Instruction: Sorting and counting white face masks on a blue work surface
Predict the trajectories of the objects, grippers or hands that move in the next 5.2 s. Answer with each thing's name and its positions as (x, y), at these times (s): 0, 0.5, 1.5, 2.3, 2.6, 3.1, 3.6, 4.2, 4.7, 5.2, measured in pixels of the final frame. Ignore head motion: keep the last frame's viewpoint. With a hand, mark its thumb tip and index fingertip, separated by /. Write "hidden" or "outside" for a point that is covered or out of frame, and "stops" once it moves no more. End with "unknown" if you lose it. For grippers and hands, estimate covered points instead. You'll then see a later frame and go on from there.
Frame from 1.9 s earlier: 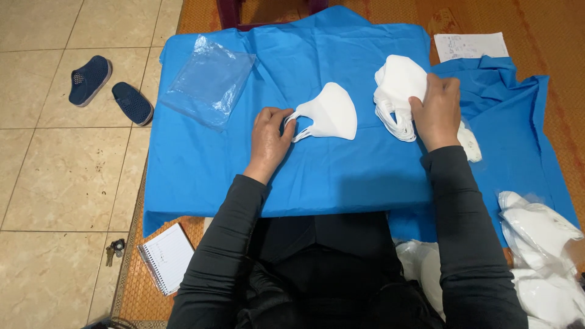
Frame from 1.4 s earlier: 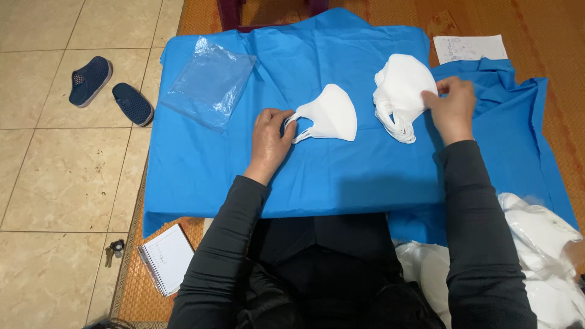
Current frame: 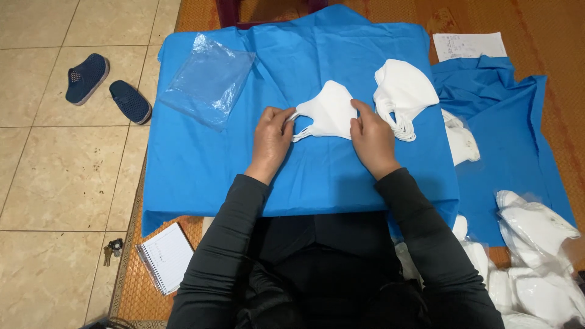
white face mask: (408, 88) (408, 88) (408, 88) (403, 84) (401, 84) (365, 76) (331, 100) (329, 109) (329, 111) (328, 116)
left hand: (291, 123)/(293, 110) (291, 125)/(292, 110) (294, 119)/(289, 108) (292, 120)/(288, 108) (292, 120)/(288, 108) (301, 120)/(297, 96) (293, 117)/(287, 95) (298, 125)/(294, 107) stops
right hand: (356, 121)/(353, 103) (355, 122)/(349, 108) (418, 94)/(432, 70) (415, 95)/(429, 75) (425, 84)/(426, 82) (399, 80)/(397, 76) (361, 112)/(365, 87) (354, 117)/(349, 99) (359, 122)/(348, 111) (416, 95)/(425, 72)

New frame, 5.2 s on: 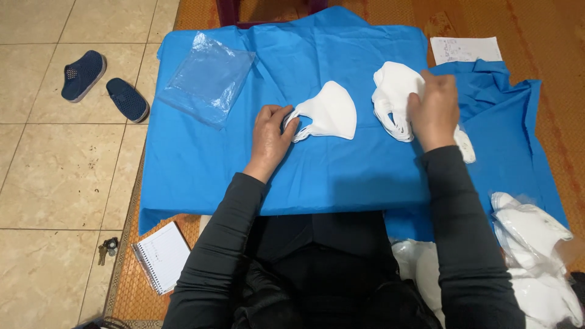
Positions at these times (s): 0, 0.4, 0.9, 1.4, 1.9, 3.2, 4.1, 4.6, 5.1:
white face mask: (401, 88) (401, 88) (402, 84) (342, 85) (333, 102) (329, 108) stops
left hand: (297, 119)/(291, 108) (295, 118)/(291, 108) (296, 120)/(291, 108) (307, 127)/(295, 90) (291, 116)/(290, 96) (287, 121)/(290, 108) (298, 120)/(290, 106) stops
right hand: (415, 97)/(424, 74) (410, 98)/(429, 82) (418, 94)/(430, 81) (370, 95)/(371, 89) (360, 110)/(365, 86) (352, 119)/(348, 107) (368, 110)/(366, 92) (414, 97)/(433, 70) (411, 98)/(428, 72)

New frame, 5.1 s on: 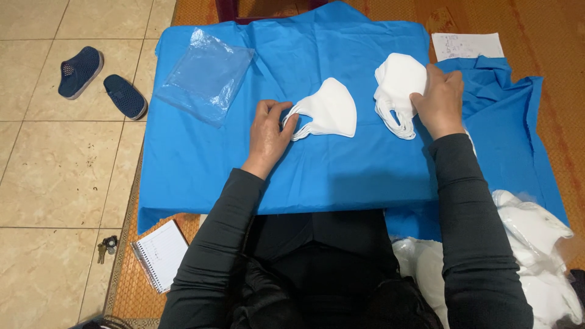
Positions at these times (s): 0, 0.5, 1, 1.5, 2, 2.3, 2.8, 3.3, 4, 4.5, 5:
white face mask: (404, 80) (403, 81) (371, 79) (331, 102) (330, 106) (330, 107) (331, 108) (331, 108) (331, 108) (331, 108) hidden
white face mask: hidden hidden hidden (406, 85) (406, 85) (406, 85) (406, 85) (406, 85) (403, 83) (375, 74) (336, 99)
left hand: (296, 116)/(290, 106) (295, 115)/(289, 106) (303, 123)/(296, 85) (292, 112)/(291, 92) (292, 118)/(293, 103) (295, 121)/(293, 106) (297, 116)/(292, 103) (295, 118)/(293, 106) (293, 117)/(291, 103) (303, 121)/(295, 88) (292, 113)/(284, 86)
right hand: (414, 96)/(430, 69) (416, 95)/(427, 73) (391, 87)/(389, 78) (359, 108)/(359, 87) (351, 111)/(347, 98) (353, 114)/(345, 105) (397, 98)/(399, 79) (413, 99)/(429, 75) (414, 99)/(428, 75) (402, 81)/(398, 81) (361, 108)/(366, 83)

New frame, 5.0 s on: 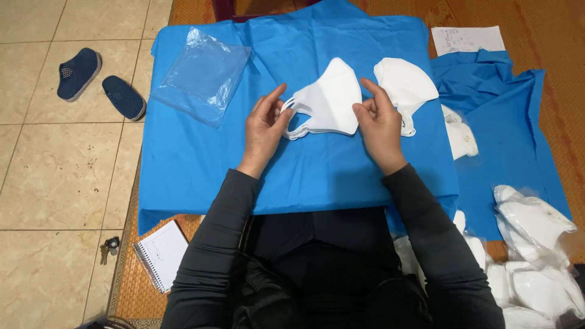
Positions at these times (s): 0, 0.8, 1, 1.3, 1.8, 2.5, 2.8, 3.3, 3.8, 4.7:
white face mask: (408, 85) (408, 85) (408, 85) (408, 85) (408, 85) (408, 85) (408, 85) (408, 85) (401, 81) (323, 93)
left hand: (290, 111)/(281, 84) (289, 116)/(291, 100) (295, 121)/(291, 102) (291, 120)/(292, 104) (296, 116)/(290, 101) (294, 115)/(290, 102) (295, 115)/(291, 102) (295, 116)/(290, 102) (294, 115)/(290, 102) (290, 113)/(276, 83)
right hand: (360, 104)/(364, 80) (352, 107)/(347, 98) (350, 109)/(346, 101) (347, 113)/(346, 103) (409, 91)/(418, 66) (412, 96)/(431, 70) (412, 97)/(430, 69) (412, 96)/(426, 71) (413, 99)/(428, 68) (349, 108)/(349, 86)

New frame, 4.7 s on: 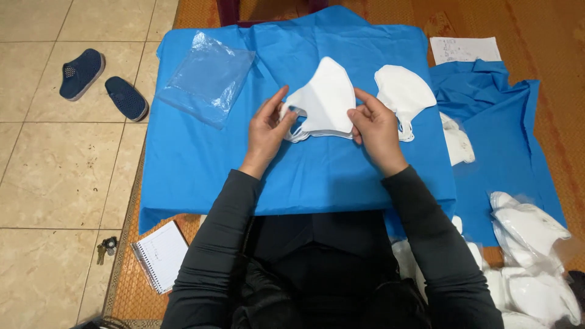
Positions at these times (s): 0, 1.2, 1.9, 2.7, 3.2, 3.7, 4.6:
white face mask: (327, 96) (331, 108) (333, 109) (333, 109) hidden hidden hidden
white face mask: (406, 90) (406, 90) (406, 90) (402, 89) (329, 96) (335, 102) (331, 107)
left hand: (293, 116)/(281, 87) (292, 124)/(296, 109) (303, 120)/(294, 104) (304, 119)/(294, 102) (308, 126)/(292, 86) (290, 110)/(287, 90) (293, 123)/(295, 108)
right hand: (352, 112)/(352, 91) (356, 120)/(349, 108) (409, 101)/(430, 74) (421, 90)/(425, 85) (354, 100)/(353, 94) (360, 109)/(367, 88) (353, 116)/(348, 106)

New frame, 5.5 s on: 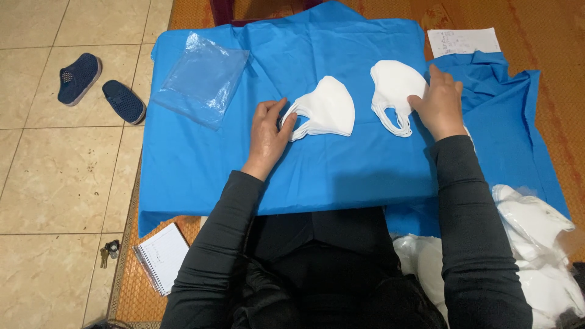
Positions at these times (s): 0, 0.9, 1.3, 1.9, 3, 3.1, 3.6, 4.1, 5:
white face mask: (399, 86) (398, 83) (356, 72) (328, 97) (333, 105) (331, 110) stops
white face mask: hidden hidden hidden (401, 87) (401, 87) (401, 87) (401, 87) (398, 83) (344, 80)
left hand: (294, 114)/(286, 100) (295, 114)/(286, 98) (299, 120)/(288, 87) (287, 113)/(285, 91) (292, 118)/(291, 100) (295, 117)/(290, 98) (293, 110)/(288, 96) (294, 111)/(288, 96) (293, 123)/(288, 84)
right hand: (410, 97)/(431, 66) (425, 86)/(428, 80) (388, 78)/(387, 73) (355, 110)/(354, 89) (359, 110)/(353, 98) (361, 108)/(357, 95) (403, 94)/(411, 70) (401, 97)/(422, 66) (372, 78)/(371, 66)

